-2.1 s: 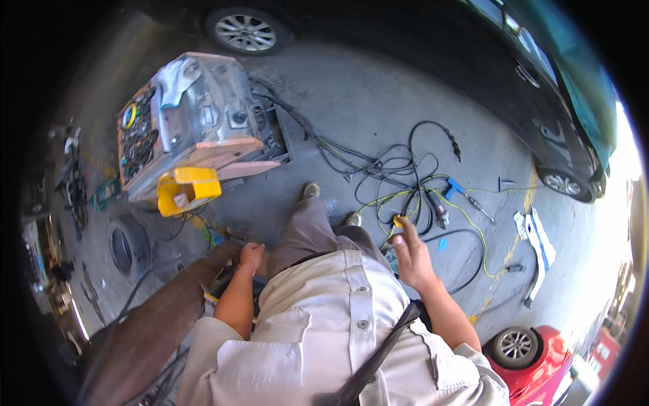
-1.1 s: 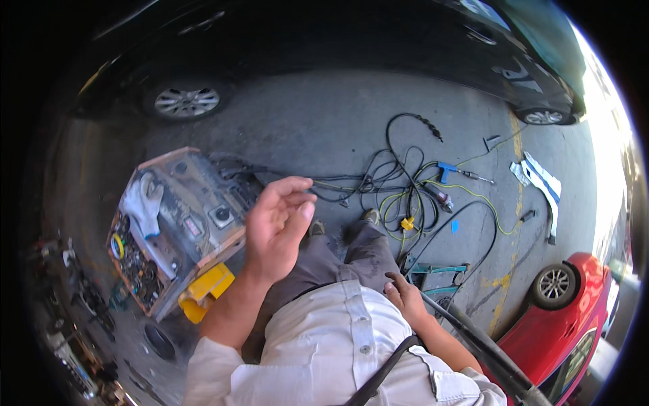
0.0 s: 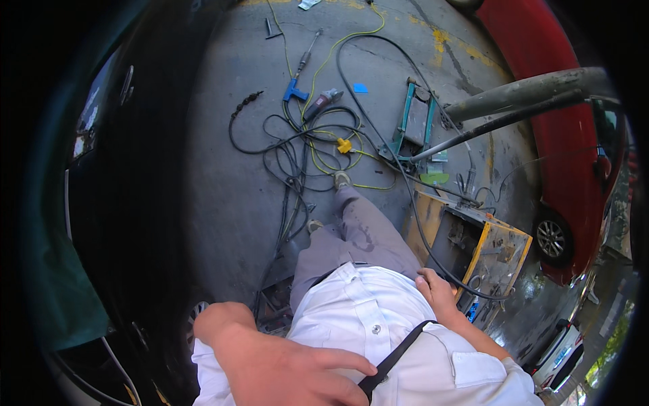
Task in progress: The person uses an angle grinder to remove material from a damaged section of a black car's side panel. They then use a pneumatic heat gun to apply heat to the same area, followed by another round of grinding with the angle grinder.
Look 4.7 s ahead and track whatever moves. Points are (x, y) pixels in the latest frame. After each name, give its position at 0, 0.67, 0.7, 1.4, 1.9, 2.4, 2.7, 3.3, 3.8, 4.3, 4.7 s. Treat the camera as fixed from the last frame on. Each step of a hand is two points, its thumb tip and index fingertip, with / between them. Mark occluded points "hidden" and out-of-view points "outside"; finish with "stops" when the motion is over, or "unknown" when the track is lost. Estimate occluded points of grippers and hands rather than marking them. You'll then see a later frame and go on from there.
red and grey angle grinder: (320, 104) (320, 104) (320, 104) (320, 102) (239, 98) (103, 133) (121, 181) (98, 175) (84, 192) (79, 187) (79, 183)
left hand: outside (298, 137)/(292, 134) (297, 137)/(291, 135) (315, 115)/(310, 115) (219, 141)/(231, 140) (153, 175)/(129, 160) (157, 223)/(138, 197) (136, 223)/(138, 202) (122, 233)/(130, 219) (102, 210)/(113, 197) (103, 209)/(113, 196)
right hand: (416, 278)/(419, 270) (379, 212)/(382, 206) (379, 215)/(382, 210) (343, 236)/(355, 242) (338, 218)/(346, 213) (135, 173)/(153, 130) (136, 181)/(139, 182) (114, 176)/(120, 170) (94, 196)/(99, 190) (89, 194)/(95, 188) (89, 194)/(94, 187)

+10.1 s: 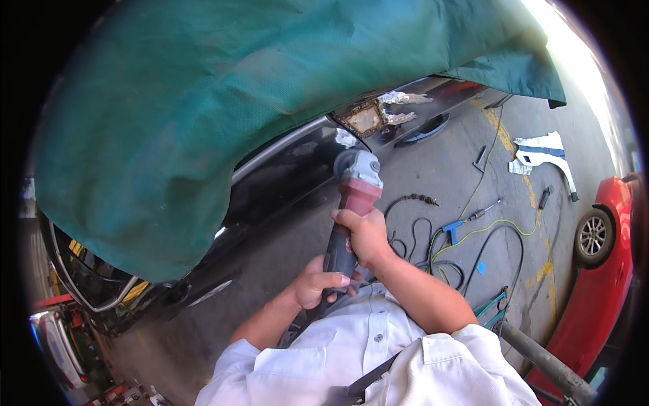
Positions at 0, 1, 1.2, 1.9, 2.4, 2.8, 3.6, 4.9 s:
red and grey angle grinder: (352, 215) (349, 218) (365, 229) (466, 291) (469, 385) outside outside hidden
left hand: (344, 281)/(354, 264) (347, 282)/(352, 269) (352, 293)/(348, 264) (424, 322)/(431, 292) (448, 375)/(455, 360) (409, 282)/(409, 263) (418, 362)/(416, 353) (357, 395)/(350, 393)
right hand: (337, 214)/(343, 221) (336, 220)/(341, 222) (354, 226)/(357, 229) (470, 284)/(465, 288) (472, 386)/(471, 379) outside outside (442, 359)/(441, 350)

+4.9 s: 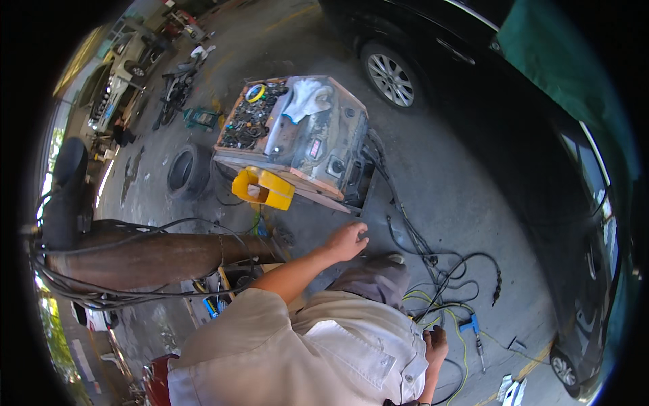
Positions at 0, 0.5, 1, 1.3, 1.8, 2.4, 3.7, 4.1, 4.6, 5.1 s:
metal scissors: hidden hidden hidden (297, 62) (556, 223) (565, 243) (585, 194) (588, 194) (589, 192) (591, 190)
left hand: (366, 238)/(364, 229) (257, 125)/(250, 129) (234, 116)/(230, 124) (311, 64)/(309, 75) (552, 234)/(545, 239) (580, 225)/(590, 219) (586, 195)/(578, 204) (590, 193)/(583, 203) (590, 191)/(585, 200) (592, 190)/(587, 196)
right hand: (427, 333)/(433, 329) (415, 275)/(427, 268) (442, 260)/(452, 255) (495, 246)/(502, 238) (542, 242)/(556, 241) (566, 229)/(560, 243) (582, 187)/(589, 195) (583, 185)/(589, 193) (585, 181)/(588, 192) (590, 181)/(591, 189)

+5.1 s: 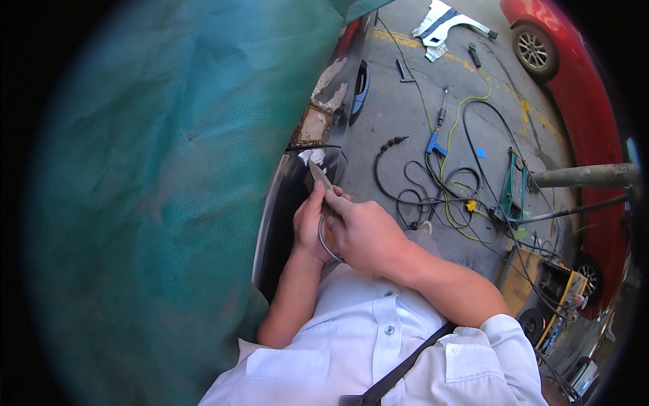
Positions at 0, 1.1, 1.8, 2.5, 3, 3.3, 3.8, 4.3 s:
metal scissors: (328, 193) (325, 194) (327, 194) (322, 201) (321, 202) (322, 199) (322, 196) (315, 200)
left hand: (315, 181)/(336, 189) (318, 179)/(335, 193) (318, 179)/(333, 195) (314, 183)/(332, 195) (312, 184)/(330, 196) (312, 182)/(331, 194) (310, 181)/(329, 192) (304, 182)/(323, 193)

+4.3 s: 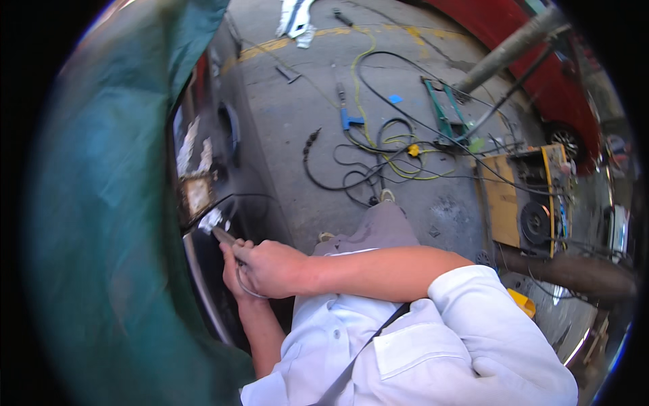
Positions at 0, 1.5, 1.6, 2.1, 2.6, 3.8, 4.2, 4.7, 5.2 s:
blue welding gun: (349, 120) (349, 120) (349, 120) (349, 120) (349, 120) (361, 126) (516, 77) (557, 68) (547, 114)
steel slide hammer: (340, 89) (340, 89) (340, 89) (340, 89) (340, 89) (345, 77) (412, 65) (512, 59) (536, 119)
left hand: (222, 241)/(241, 240) (362, 171)/(353, 173) (347, 175)/(339, 179) (369, 179)/(360, 182) (348, 116)/(341, 116) (343, 84)/(339, 80) (395, 59)/(403, 61) (492, 42)/(492, 47) (520, 116)/(521, 108)
right hand: (245, 265)/(238, 253) (522, 214)/(526, 210) (505, 183)/(508, 176) (475, 174)/(471, 170) (451, 174)/(453, 172) (374, 132)/(370, 121) (498, 74)/(506, 64) (548, 76)/(540, 60) (543, 137)/(537, 129)

